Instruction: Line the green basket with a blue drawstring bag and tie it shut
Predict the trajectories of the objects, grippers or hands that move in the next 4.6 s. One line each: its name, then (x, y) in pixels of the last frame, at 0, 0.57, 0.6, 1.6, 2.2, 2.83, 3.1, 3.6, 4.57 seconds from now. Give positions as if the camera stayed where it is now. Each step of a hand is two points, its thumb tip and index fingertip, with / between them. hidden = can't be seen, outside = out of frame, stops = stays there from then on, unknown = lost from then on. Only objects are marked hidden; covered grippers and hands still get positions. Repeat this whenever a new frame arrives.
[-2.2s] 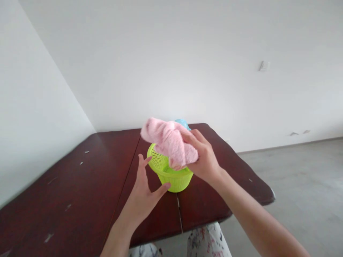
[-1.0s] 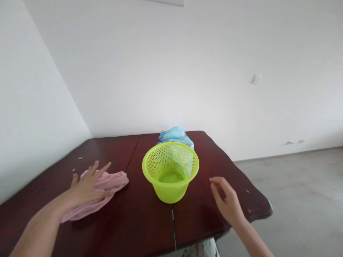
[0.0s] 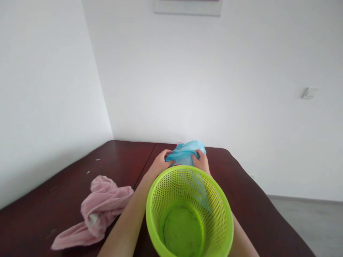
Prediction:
blue drawstring bag: (183, 157) (185, 157) (184, 158) (182, 164) (180, 165) (181, 161) (181, 160) (180, 162) (183, 167)
left hand: (176, 163)/(174, 154) (179, 147)/(184, 143) (181, 149)/(184, 144) (180, 161)/(181, 156) (181, 162)/(178, 159) (171, 153)/(170, 154) (170, 154)/(171, 153) (168, 151)/(170, 149) (184, 166)/(181, 163)

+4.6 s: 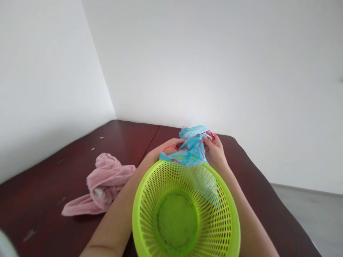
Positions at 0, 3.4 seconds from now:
blue drawstring bag: (190, 152) (203, 148)
left hand: (191, 151)/(187, 148) (137, 132)/(127, 129)
right hand: (203, 136)/(207, 132) (239, 137)/(238, 142)

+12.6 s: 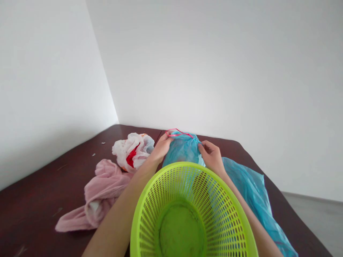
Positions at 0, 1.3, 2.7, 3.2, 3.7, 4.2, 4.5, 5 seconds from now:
blue drawstring bag: (184, 150) (182, 152) (191, 155) (185, 152) (187, 151) (190, 152) (191, 152) (186, 155)
left hand: (176, 137)/(177, 134) (175, 135)/(175, 136) (190, 148)/(191, 148) (175, 132)/(174, 133) (157, 121)/(157, 124) (172, 142)/(177, 141) (159, 142)/(165, 134) (170, 142)/(174, 141)
right hand: (197, 144)/(197, 150) (198, 143)/(198, 147) (193, 150)/(194, 150) (211, 146)/(217, 153) (226, 140)/(227, 146) (229, 138)/(229, 144) (240, 138)/(239, 143) (216, 146)/(208, 151)

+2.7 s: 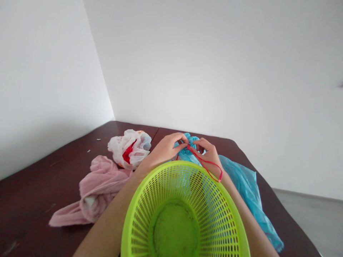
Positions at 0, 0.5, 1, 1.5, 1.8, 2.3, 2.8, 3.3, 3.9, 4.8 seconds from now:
blue drawstring bag: (188, 152) (182, 149) (184, 148) (186, 149) (187, 149) (183, 152) (182, 150) (187, 147) (184, 145) (180, 147)
left hand: (187, 145)/(187, 146) (172, 129)/(171, 130) (154, 117)/(155, 121) (169, 140)/(174, 138) (156, 139)/(162, 131) (167, 139)/(171, 138) (179, 138)/(181, 132) (161, 132)/(164, 132) (156, 123)/(156, 129) (173, 126)/(171, 128)
right hand: (189, 147)/(191, 147) (208, 144)/(213, 150) (222, 138)/(222, 144) (224, 136)/(224, 142) (235, 136)/(234, 141) (212, 143)/(204, 148) unknown

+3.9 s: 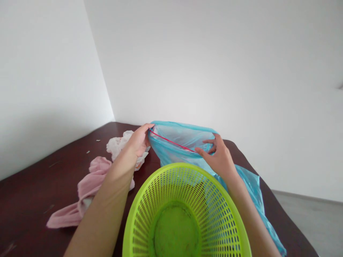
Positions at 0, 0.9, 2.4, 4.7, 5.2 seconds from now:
blue drawstring bag: (182, 146) (177, 148) (183, 155) (181, 147) (183, 150)
left hand: (155, 124)/(154, 130) (170, 127)/(169, 129) (187, 144)/(185, 149) unknown
right hand: (196, 149)/(208, 134) (196, 147)/(195, 138) (194, 149)/(196, 142) (223, 133)/(221, 140) (211, 138)/(211, 141)

